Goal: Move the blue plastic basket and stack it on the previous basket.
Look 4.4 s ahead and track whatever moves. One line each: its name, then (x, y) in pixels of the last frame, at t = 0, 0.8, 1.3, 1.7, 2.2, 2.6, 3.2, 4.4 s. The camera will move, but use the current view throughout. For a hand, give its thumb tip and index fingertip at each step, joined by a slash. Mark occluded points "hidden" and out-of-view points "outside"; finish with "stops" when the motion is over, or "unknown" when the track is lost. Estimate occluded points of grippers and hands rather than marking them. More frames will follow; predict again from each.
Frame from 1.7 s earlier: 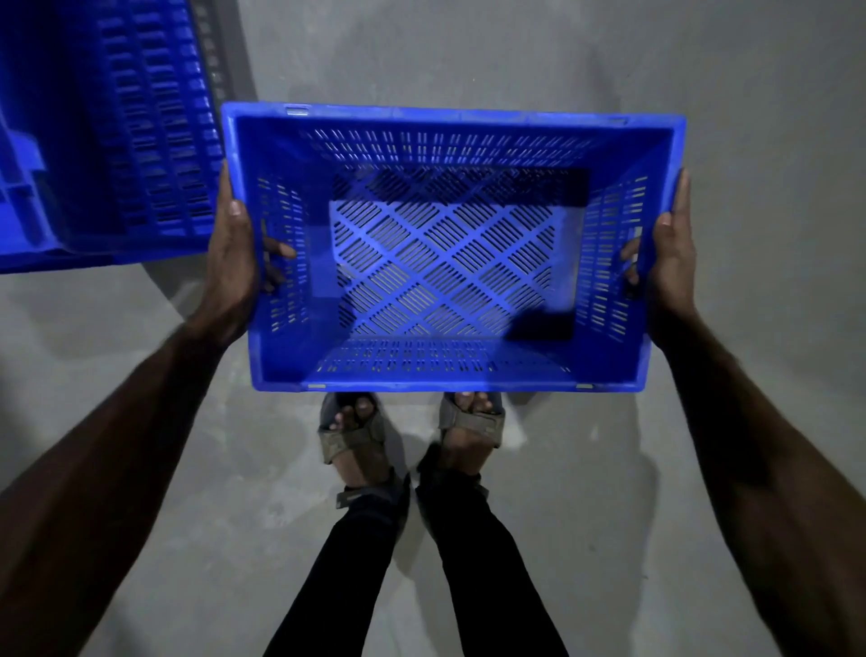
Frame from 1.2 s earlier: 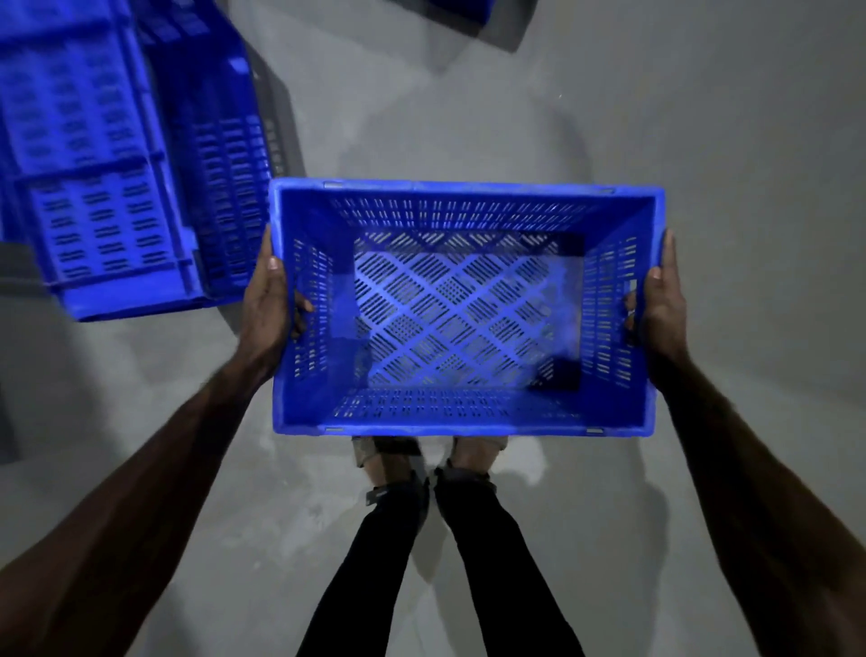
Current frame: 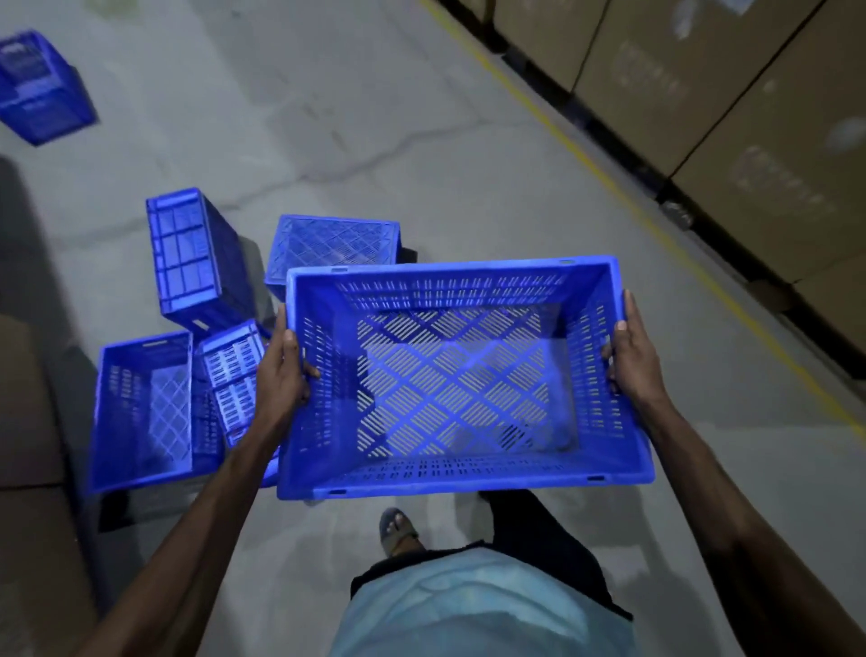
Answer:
blue plastic basket with lattice bottom: (460, 379) (595, 108) outside outside outside outside outside outside
left hand: (291, 330)/(284, 303) (461, 71)/(452, 55) outside outside outside outside outside outside
right hand: (619, 320)/(631, 289) (721, 54)/(728, 32) outside outside outside outside outside outside

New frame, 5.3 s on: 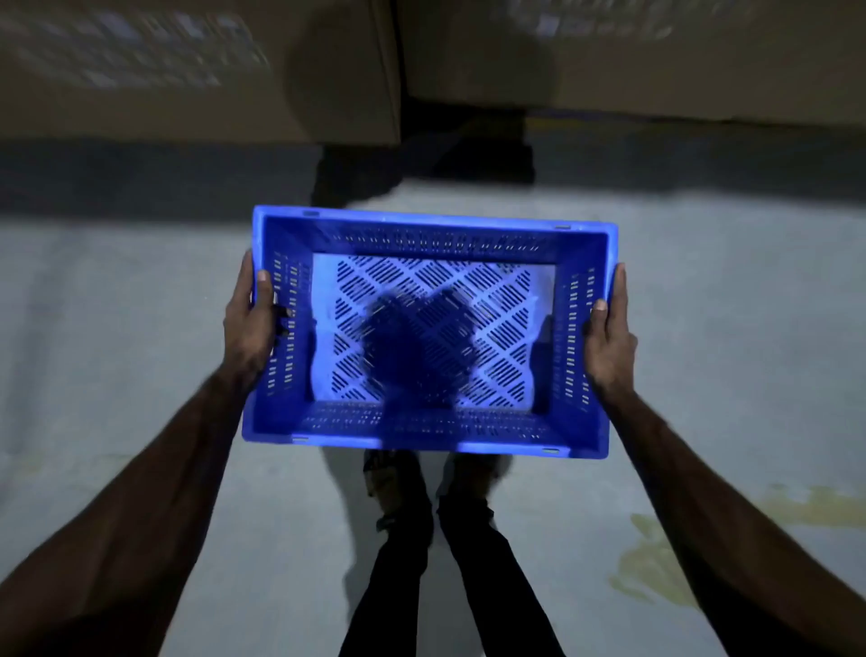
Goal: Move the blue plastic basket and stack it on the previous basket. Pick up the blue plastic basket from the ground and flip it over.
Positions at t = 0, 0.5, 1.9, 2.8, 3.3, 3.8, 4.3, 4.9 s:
blue plastic basket with lattice bottom: (430, 332) (429, 316) (425, 345) (425, 327) (424, 351) stops
left hand: (264, 267)/(256, 244) (265, 270)/(256, 246) (387, 484)/(384, 454) (402, 433)/(389, 421) (403, 455)/(386, 445) (400, 460)/(392, 439) (403, 461)/(402, 427) outside
right hand: (603, 301)/(625, 269) (590, 289)/(614, 260) (511, 473)/(520, 444) (455, 428)/(468, 417) (455, 452)/(465, 434) (454, 453)/(462, 433) (452, 453)/(459, 429) outside

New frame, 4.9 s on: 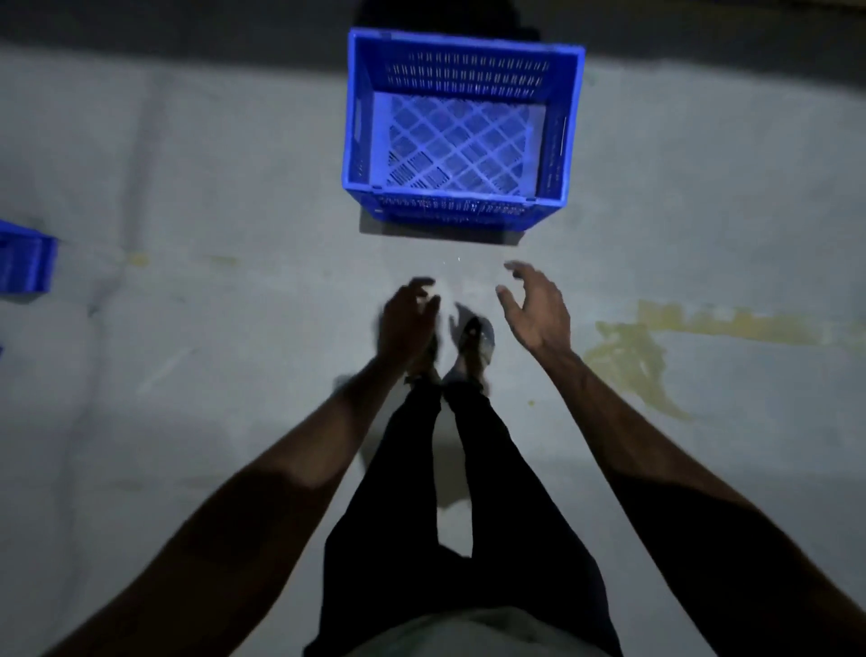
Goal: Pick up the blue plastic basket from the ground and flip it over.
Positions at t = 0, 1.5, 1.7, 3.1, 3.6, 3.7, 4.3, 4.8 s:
left hand: (436, 301)/(434, 287) (61, 616)/(74, 599) outside/(15, 656) outside outside outside outside outside
right hand: (501, 291)/(507, 270) (224, 406)/(242, 377) (46, 469)/(66, 443) outside outside outside outside outside

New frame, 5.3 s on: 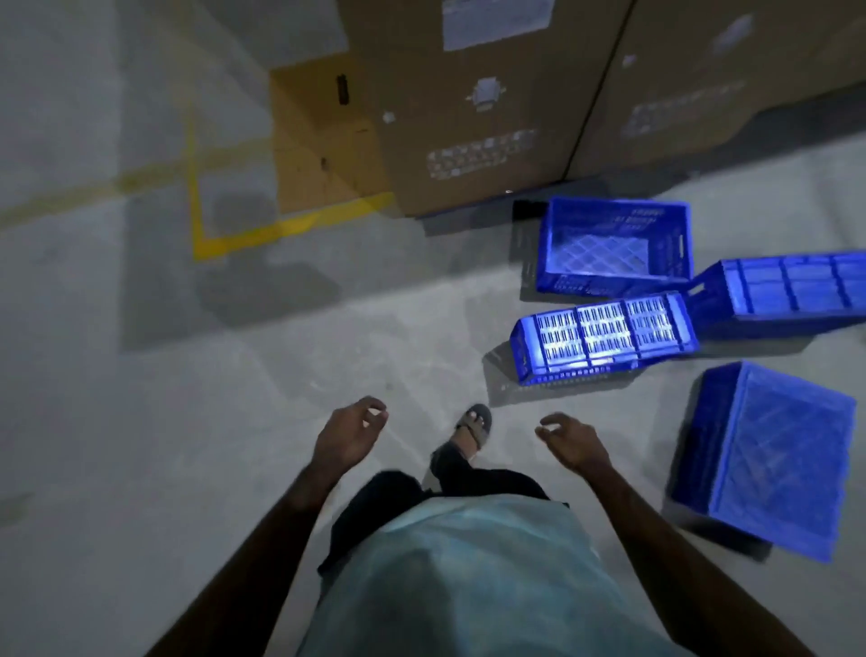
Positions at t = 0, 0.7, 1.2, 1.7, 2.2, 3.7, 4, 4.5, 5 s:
blue plastic basket with solid bottom: (602, 339) (602, 339) (602, 339) (610, 339) (596, 349) (566, 383) (557, 381) (554, 382) (515, 389)
left hand: (386, 414)/(384, 416) (398, 272)/(394, 275) (514, 281)/(514, 281) (535, 337)/(549, 317) (533, 381)/(531, 360) (529, 367)/(544, 349) (528, 363)/(540, 349) (572, 364)/(595, 362) (506, 356)/(533, 372)
right hand: (536, 429)/(540, 428) (521, 386)/(523, 394) (528, 349)/(537, 353) (549, 344)/(576, 361) (551, 370)/(579, 388) (536, 401)/(575, 396) (541, 398)/(570, 398) (577, 396)/(602, 394) (522, 406)/(539, 401)

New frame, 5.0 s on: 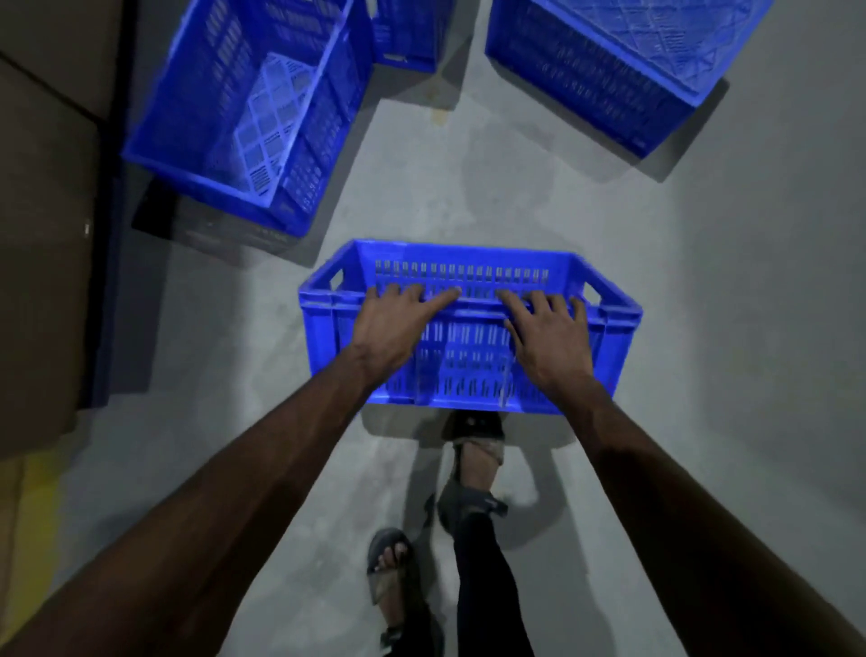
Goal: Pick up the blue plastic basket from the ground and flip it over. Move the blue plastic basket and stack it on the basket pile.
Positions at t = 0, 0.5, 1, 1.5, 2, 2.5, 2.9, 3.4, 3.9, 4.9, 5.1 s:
blue plastic basket with solid bottom: (467, 325) (457, 388) (459, 402) (459, 417) (458, 415) (456, 410) (461, 413) (460, 476) outside hidden hidden
left hand: (407, 327)/(452, 284) (397, 486)/(434, 454) (401, 508)/(437, 471) (405, 492)/(409, 467) (353, 382)/(330, 366) (338, 376)/(325, 354) (339, 382)/(325, 359) (303, 425)/(289, 394) unknown
right hand: (510, 325)/(506, 291) (508, 482)/(485, 445) (509, 504)/(482, 468) (499, 494)/(494, 468) (571, 408)/(586, 386) (587, 390)/(593, 368) (587, 388)/(596, 365) (625, 435)/(636, 403) unknown

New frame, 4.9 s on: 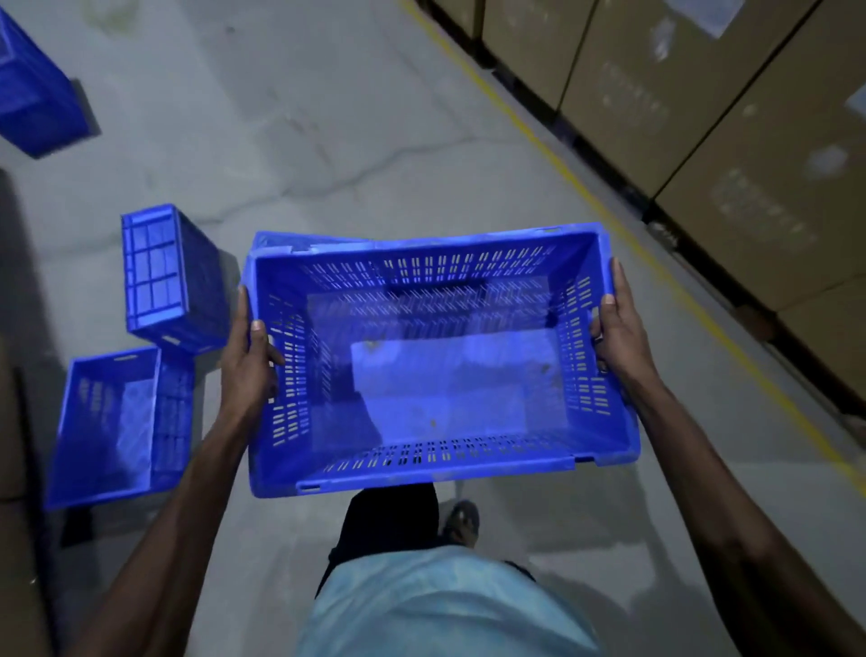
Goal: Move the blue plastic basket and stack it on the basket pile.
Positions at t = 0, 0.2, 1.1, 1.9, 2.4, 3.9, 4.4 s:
blue plastic basket with solid bottom: (438, 363) (461, 270) outside outside outside outside outside
left hand: (257, 318)/(240, 284) (303, 223)/(289, 191) outside outside outside outside outside
right hand: (604, 290)/(620, 257) (614, 204)/(624, 171) outside outside outside outside outside

